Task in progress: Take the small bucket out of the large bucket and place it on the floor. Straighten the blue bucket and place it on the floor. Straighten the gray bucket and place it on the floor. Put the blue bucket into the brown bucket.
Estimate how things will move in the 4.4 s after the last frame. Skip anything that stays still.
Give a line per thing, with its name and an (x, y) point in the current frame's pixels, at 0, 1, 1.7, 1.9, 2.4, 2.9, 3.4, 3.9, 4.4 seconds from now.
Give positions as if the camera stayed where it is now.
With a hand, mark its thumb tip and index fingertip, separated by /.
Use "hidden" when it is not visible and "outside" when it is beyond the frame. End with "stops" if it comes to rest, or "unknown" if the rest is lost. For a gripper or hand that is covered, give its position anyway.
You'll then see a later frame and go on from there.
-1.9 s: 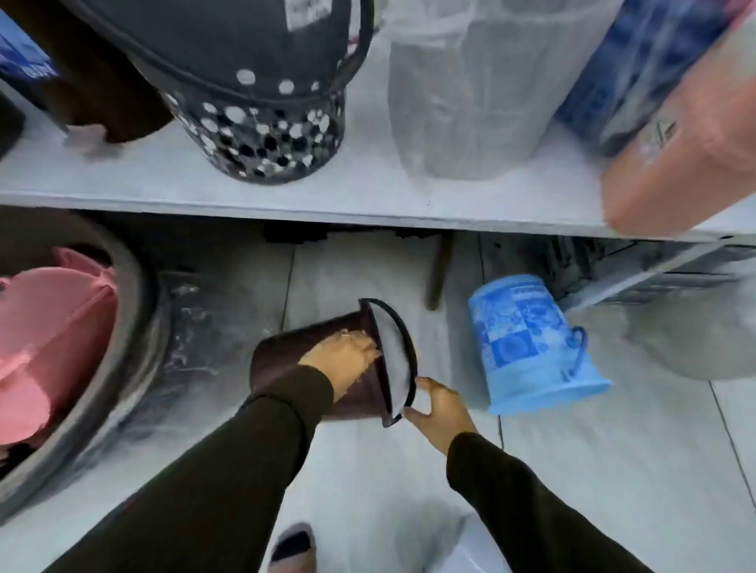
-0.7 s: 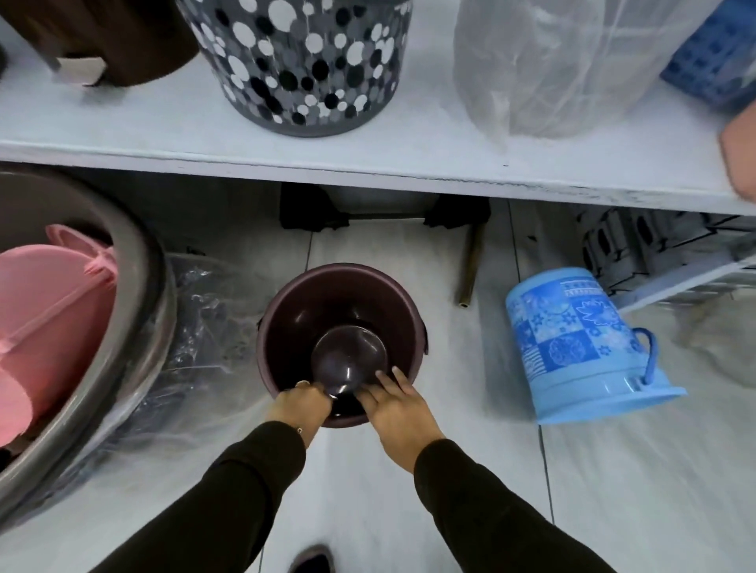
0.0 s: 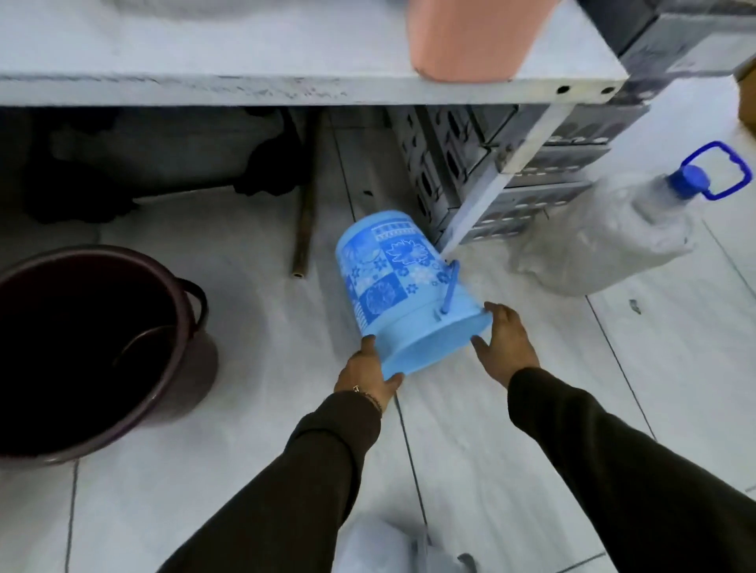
small gray bucket: (396, 549) (396, 549) (396, 549) (384, 561) (397, 499) (316, 449) (319, 517) (335, 530) (335, 530)
left hand: (400, 371)/(373, 331) (355, 329)/(357, 340) outside outside outside outside outside (355, 311)/(330, 309) (337, 308)/(320, 286)
right hand: (478, 337)/(487, 308) (485, 316)/(493, 297) outside outside outside outside outside/(469, 529) (478, 315)/(498, 319) (478, 299)/(474, 307)

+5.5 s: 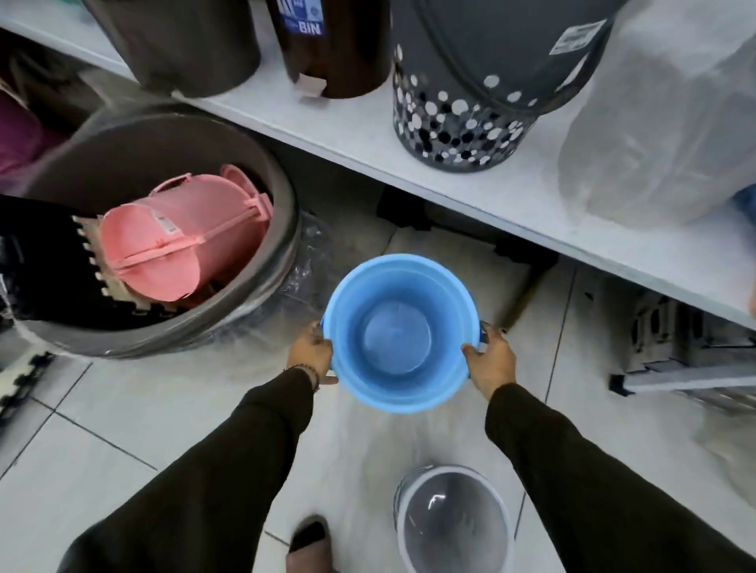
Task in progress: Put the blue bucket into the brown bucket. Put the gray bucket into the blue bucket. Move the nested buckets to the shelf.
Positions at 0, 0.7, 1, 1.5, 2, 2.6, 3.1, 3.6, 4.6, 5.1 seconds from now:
light blue patterned bucket: (400, 333) (411, 329) (405, 330) (396, 343) (389, 335) (389, 335) (389, 335) (389, 335) (383, 334) hidden
small gray bucket: (452, 520) (452, 520) (452, 520) (452, 520) (452, 520) (480, 495) (511, 344) (394, 337) (386, 330) (428, 34)
left hand: (328, 347)/(329, 324) (341, 314)/(344, 316) (338, 320)/(334, 309) (345, 361)/(342, 336) (396, 527)/(384, 503) (449, 560)/(407, 508) (432, 406)/(418, 374) (356, 351)/(334, 345) (328, 363)/(304, 345) unknown
right hand: (466, 347)/(473, 327) (463, 354)/(483, 326) (465, 354)/(483, 321) (454, 395)/(464, 357) (503, 569)/(525, 540) (530, 570)/(524, 567) (577, 404)/(566, 409) (439, 349)/(452, 342) (442, 364)/(458, 354) unknown

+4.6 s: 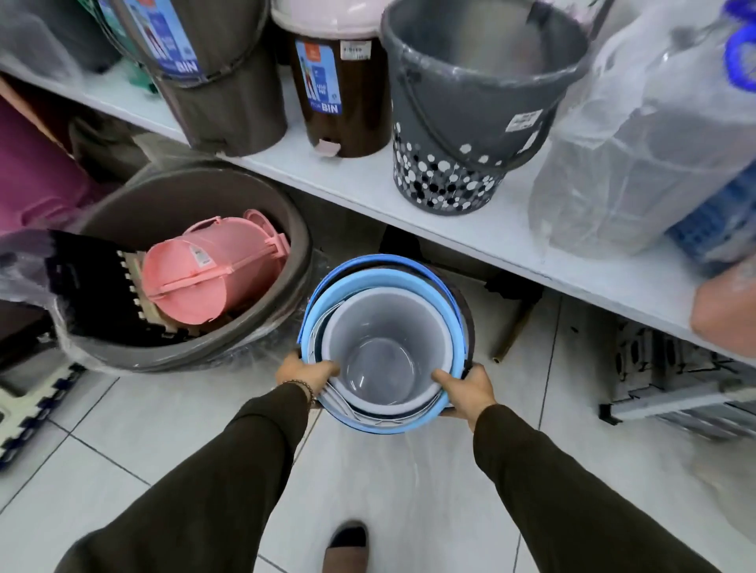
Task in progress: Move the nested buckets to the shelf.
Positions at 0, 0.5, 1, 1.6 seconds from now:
dark brown bucket: (392, 347) (410, 163) outside (487, 83)
light blue patterned bucket: (384, 348) (417, 97) outside outside
small gray bucket: (386, 351) (421, 114) outside (495, 12)
left hand: (339, 369)/(318, 358) (225, 63)/(162, 99) outside outside/(408, 14)
right hand: (432, 374)/(447, 368) (655, 95)/(642, 115) outside (564, 11)/(584, 34)

